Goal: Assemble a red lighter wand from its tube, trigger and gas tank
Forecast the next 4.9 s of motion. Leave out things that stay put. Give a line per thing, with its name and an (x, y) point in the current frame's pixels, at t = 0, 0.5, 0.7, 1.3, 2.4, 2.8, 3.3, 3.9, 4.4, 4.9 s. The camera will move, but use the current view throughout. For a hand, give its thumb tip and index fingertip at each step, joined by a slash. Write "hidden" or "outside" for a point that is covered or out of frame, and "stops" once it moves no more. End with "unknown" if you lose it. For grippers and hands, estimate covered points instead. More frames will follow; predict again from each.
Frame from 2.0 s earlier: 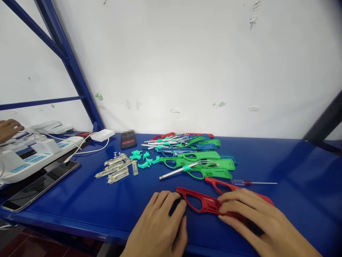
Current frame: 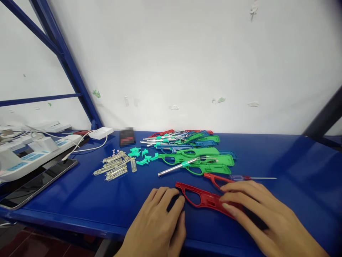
metal tube with teal collar and wires: (186, 164) (186, 164) (186, 164) (184, 160) (180, 163) (181, 159) (187, 178) (182, 186) (181, 185) (172, 182)
left hand: (177, 210)/(186, 208) (172, 174)/(175, 164) (171, 167)/(172, 161) (166, 166)/(170, 165) (161, 171)/(167, 171) (162, 169)/(168, 166) (161, 181)/(172, 178) (157, 182)/(169, 180) (157, 181)/(167, 181) (153, 179)/(159, 177)
right hand: (229, 207)/(220, 201) (241, 189)/(231, 185) (233, 195)/(226, 188) (236, 189)/(228, 183) (224, 215)/(215, 201) (224, 209)/(215, 203) (233, 197)/(236, 175) (238, 213)/(219, 195) (236, 213)/(217, 197) (215, 211)/(203, 196)

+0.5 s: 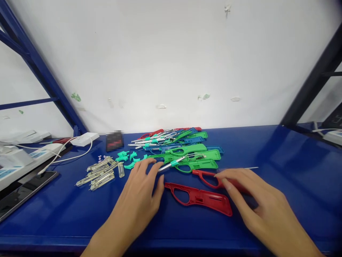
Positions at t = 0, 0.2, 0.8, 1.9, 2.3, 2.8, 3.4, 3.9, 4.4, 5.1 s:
open red lighter shell half: (199, 198) (199, 198) (199, 198) (200, 196) (199, 196) (199, 197) (200, 200) (200, 199) (193, 199) (194, 207)
metal tube with teal collar and wires: (175, 163) (175, 163) (173, 160) (169, 163) (169, 159) (173, 179) (171, 187) (170, 186) (161, 184) (162, 196)
left hand: (160, 176)/(163, 165) (159, 169)/(162, 162) (155, 168)/(159, 167) (150, 174)/(157, 173) (149, 172)/(156, 168) (147, 185)/(159, 180) (145, 186)/(157, 183) (145, 185)/(156, 183) (141, 183)/(148, 180) (158, 194)/(166, 196)
right hand: (226, 183)/(217, 180) (219, 189)/(212, 184) (222, 183)/(215, 178) (210, 210)/(203, 198) (210, 205)/(202, 199) (218, 192)/(221, 170) (225, 205)/(207, 191) (223, 206)/(205, 193) (202, 208)/(192, 194) (205, 218)/(191, 205)

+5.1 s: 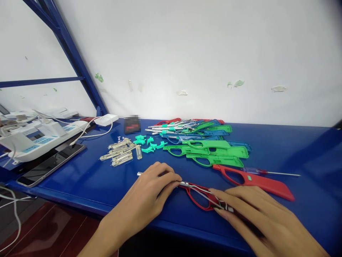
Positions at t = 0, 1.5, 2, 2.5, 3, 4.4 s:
right hand: (225, 213)/(210, 197) (231, 208)/(213, 199) (231, 206)/(213, 198) (231, 207)/(213, 199) (231, 204)/(214, 196) (233, 203)/(216, 191)

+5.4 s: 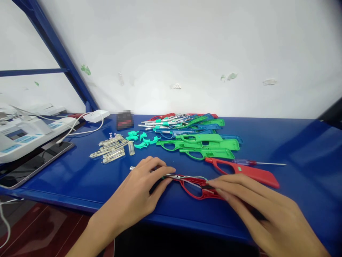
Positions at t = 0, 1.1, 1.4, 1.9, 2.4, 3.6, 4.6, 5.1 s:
left hand: (168, 176)/(177, 172) (196, 184)/(199, 184) (196, 180)/(196, 183) (196, 178)/(194, 183) (196, 179)/(195, 183) (193, 180)/(195, 181) (177, 178)/(187, 183) (187, 181)/(191, 182)
right hand: (226, 191)/(209, 186) (226, 196)/(209, 190) (226, 195)/(208, 189) (226, 196)/(209, 193) (228, 195)/(209, 179) (234, 203)/(205, 182) (223, 197)/(204, 183) (221, 196)/(202, 183)

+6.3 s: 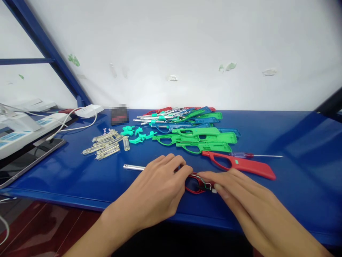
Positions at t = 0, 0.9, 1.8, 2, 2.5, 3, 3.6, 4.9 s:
left hand: (181, 177)/(189, 177) (183, 175)/(192, 174) (190, 184)/(199, 184) (191, 184)/(199, 185) (190, 183)/(199, 185) (189, 184)/(198, 184) (190, 184)/(199, 184) (191, 184)/(200, 180)
right hand: (218, 196)/(197, 179) (217, 197)/(197, 178) (215, 189)/(205, 184) (217, 190)/(205, 182) (221, 191)/(202, 182) (223, 189)/(202, 179) (227, 188)/(208, 182) (212, 186)/(207, 185)

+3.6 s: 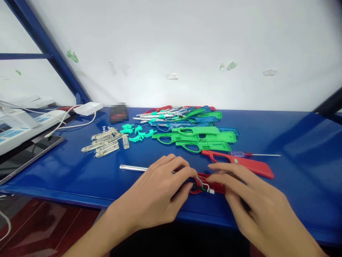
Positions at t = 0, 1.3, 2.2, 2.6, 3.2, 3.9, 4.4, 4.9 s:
left hand: (189, 182)/(198, 182) (190, 183)/(200, 178) (189, 183)/(200, 177) (188, 182)/(199, 177) (188, 181)/(199, 176) (139, 138)/(144, 137) (129, 140)/(129, 137) (125, 142)/(128, 134)
right hand: (226, 186)/(207, 180) (211, 185)/(206, 183) (227, 183)/(212, 178) (233, 191)/(218, 196) (236, 192)/(219, 200) (208, 189)/(208, 184) (208, 188)/(206, 183) (211, 189)/(206, 183)

